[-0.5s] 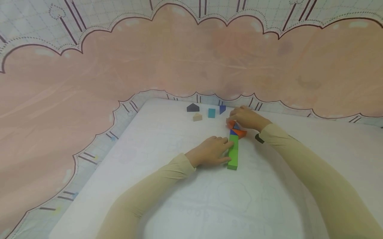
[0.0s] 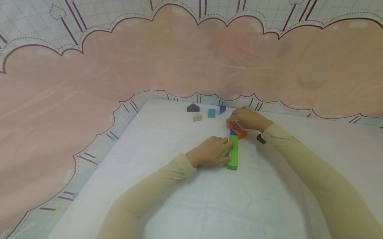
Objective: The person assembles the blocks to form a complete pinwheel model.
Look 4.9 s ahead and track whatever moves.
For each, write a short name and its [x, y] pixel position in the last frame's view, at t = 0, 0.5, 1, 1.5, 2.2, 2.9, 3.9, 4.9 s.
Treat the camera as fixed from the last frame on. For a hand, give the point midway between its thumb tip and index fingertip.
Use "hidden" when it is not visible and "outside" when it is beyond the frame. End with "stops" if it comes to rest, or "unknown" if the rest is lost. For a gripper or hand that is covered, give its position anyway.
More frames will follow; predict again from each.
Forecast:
right hand: [229, 123] [231, 125] [229, 125] [229, 124] [232, 129] [238, 127] [229, 125] [230, 126]

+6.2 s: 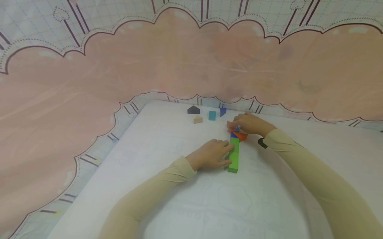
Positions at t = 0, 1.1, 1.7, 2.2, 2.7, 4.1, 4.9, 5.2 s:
right hand: [230, 128] [234, 128] [233, 129] [232, 129] [233, 127] [232, 128] [233, 127] [240, 129]

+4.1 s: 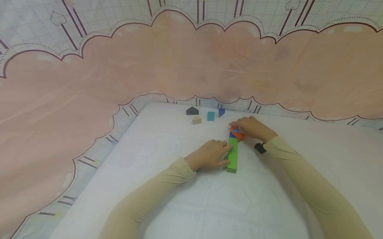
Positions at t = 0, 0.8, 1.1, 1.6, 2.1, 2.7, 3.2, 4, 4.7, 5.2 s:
right hand: [231, 128] [232, 128] [239, 129] [239, 136] [239, 137] [227, 136] [227, 137] [236, 132] stops

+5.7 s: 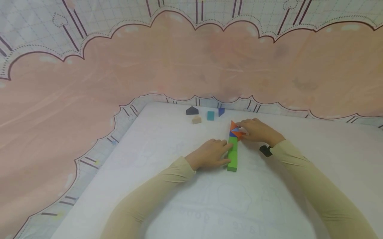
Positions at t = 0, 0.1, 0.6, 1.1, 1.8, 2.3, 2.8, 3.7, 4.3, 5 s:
beige wooden triangular block: [197, 120] [197, 120] [197, 120] [197, 120] [197, 120] [197, 120] [199, 121] [202, 123] [220, 129] [227, 131]
left hand: [228, 154] [227, 154] [227, 154] [228, 153] [226, 151] [224, 148] [198, 123] [199, 121] [215, 128] [221, 130]
right hand: [234, 131] [234, 131] [234, 132] [236, 138] [228, 154] stops

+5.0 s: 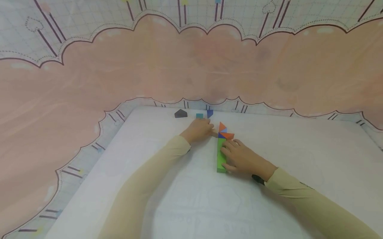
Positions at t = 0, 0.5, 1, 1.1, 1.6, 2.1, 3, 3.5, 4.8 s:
teal triangular block: [200, 116] [200, 116] [200, 116] [200, 116] [200, 116] [200, 116] [200, 119] [198, 119] [195, 124]
left hand: [209, 131] [209, 131] [208, 131] [208, 131] [208, 131] [208, 131] [197, 114] [194, 113] [192, 124]

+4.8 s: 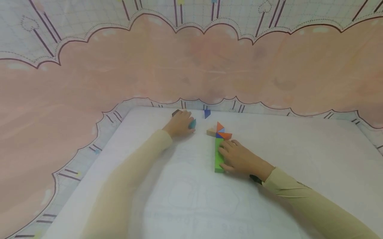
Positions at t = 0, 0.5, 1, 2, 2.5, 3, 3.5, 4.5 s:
teal triangular block: [193, 124] [197, 134] [199, 133] [205, 136] [210, 134] stops
left hand: [190, 124] [194, 135] [195, 134] [199, 134] [203, 132] stops

